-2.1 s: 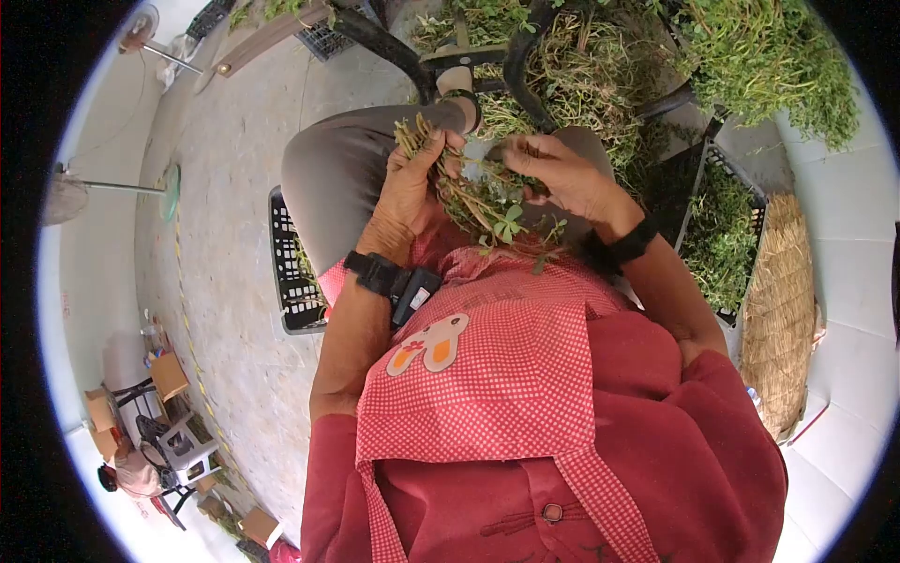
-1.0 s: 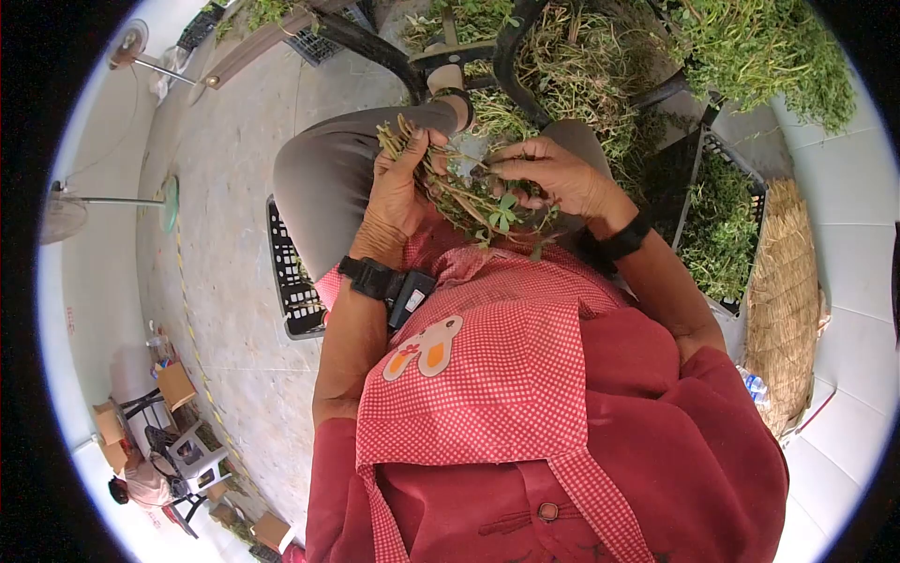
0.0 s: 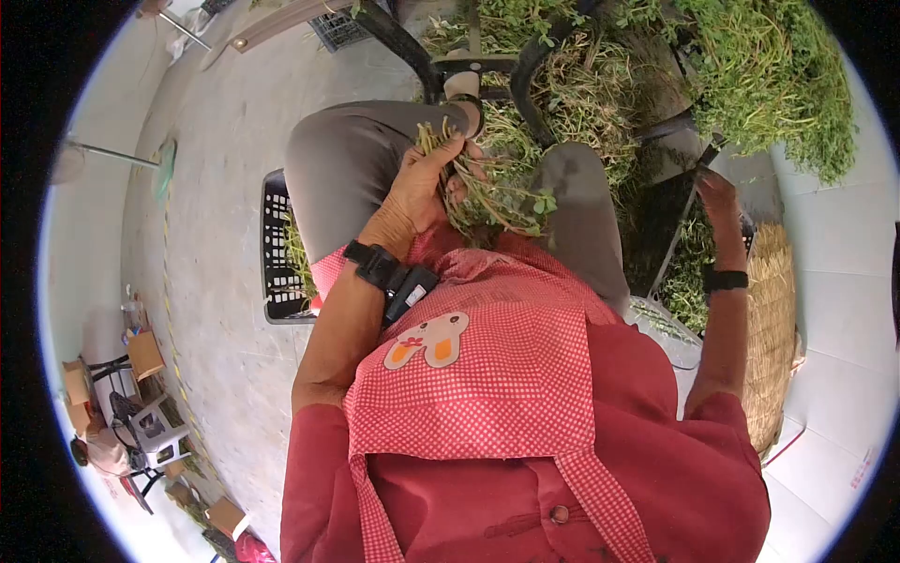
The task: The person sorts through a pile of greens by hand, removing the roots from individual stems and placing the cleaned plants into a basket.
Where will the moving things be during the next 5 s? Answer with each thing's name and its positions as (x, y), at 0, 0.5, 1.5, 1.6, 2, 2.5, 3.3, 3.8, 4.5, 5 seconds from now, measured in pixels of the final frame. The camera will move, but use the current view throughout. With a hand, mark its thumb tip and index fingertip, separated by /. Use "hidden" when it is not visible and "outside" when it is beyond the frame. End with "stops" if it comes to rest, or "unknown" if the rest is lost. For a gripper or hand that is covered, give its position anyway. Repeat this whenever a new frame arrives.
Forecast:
left hand: (457, 134)/(468, 148) (457, 138)/(466, 150) (466, 142)/(472, 158) (465, 142)/(471, 156) (465, 143)/(472, 155) (468, 143)/(472, 151) (469, 146)/(473, 150) (471, 146)/(477, 153) (466, 145)/(470, 144) (461, 141)/(467, 136)
right hand: (693, 176)/(698, 165) (499, 179)/(500, 166) (493, 183)/(484, 176) (488, 186)/(479, 177) (494, 173)/(489, 174) (474, 164)/(482, 156) (484, 158)/(486, 154) (492, 192)/(478, 194) (498, 168)/(486, 186) (520, 176)/(513, 182)

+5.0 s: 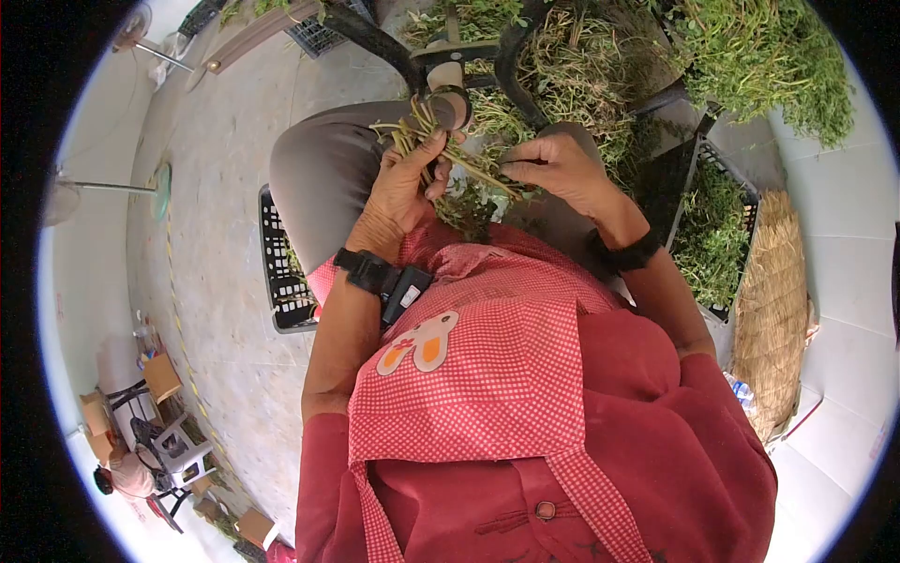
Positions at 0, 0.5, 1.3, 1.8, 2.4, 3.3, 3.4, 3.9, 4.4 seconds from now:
bunch of leafy green stems: (454, 169) (465, 166) (463, 175) (465, 182) (460, 187) stops
left hand: (440, 135)/(446, 129) (433, 130)/(452, 137) (426, 131)/(444, 143) (420, 126)/(436, 152) (440, 130)/(441, 167) (438, 125)/(441, 164) (427, 124)/(433, 163) (422, 122)/(431, 160) (403, 120)/(417, 157)
right hand: (505, 164)/(500, 170) (527, 134)/(515, 140) (534, 137)/(524, 140) (495, 183)/(498, 194) (489, 178)/(484, 185) (495, 177)/(496, 176) (506, 157)/(509, 155) (470, 171)/(478, 163) (530, 150)/(519, 157)

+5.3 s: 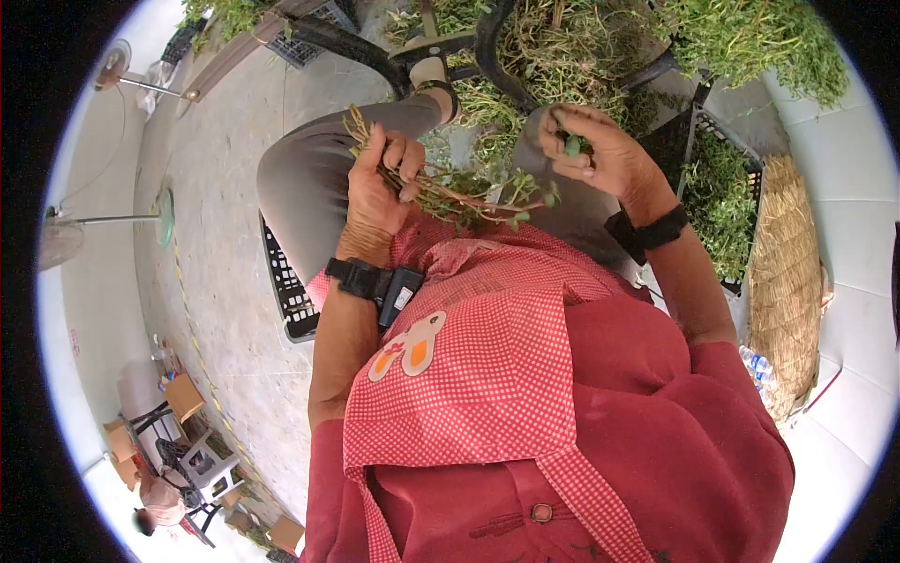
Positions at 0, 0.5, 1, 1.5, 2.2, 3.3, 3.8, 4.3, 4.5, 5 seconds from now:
right hand: (560, 113)/(554, 137) (532, 190)/(519, 181) (571, 149)/(563, 153) (538, 194)/(508, 167) (562, 130)/(568, 134) (557, 207)/(558, 217) (520, 196)/(515, 162) (583, 124)/(574, 131) (561, 142)/(546, 136) (530, 201)/(533, 204)

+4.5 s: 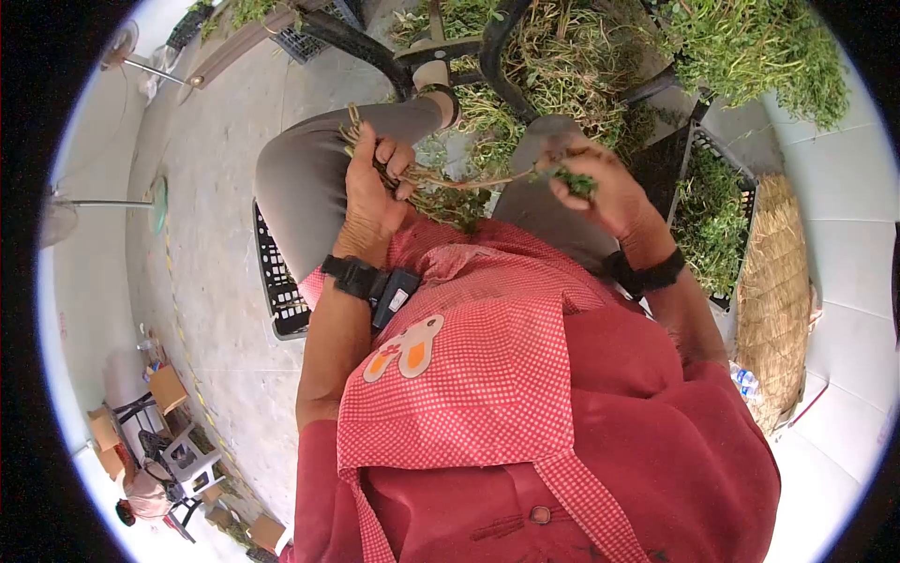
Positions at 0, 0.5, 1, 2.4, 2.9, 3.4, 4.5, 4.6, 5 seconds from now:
left hand: (362, 121)/(379, 152) (368, 123)/(380, 151) (374, 124)/(385, 147) (426, 137)/(438, 138) (433, 139)/(441, 143) (424, 135)/(431, 136) (426, 136)/(443, 147) (433, 139)/(449, 148) (459, 169)/(467, 176)
right hand: (564, 154)/(549, 147) (529, 210)/(531, 213) (707, 165)/(725, 151) (457, 169)/(456, 171) (459, 149)/(465, 151) (461, 138)/(462, 131) (634, 105)/(639, 89) (672, 106)/(686, 90) (440, 157)/(437, 160)

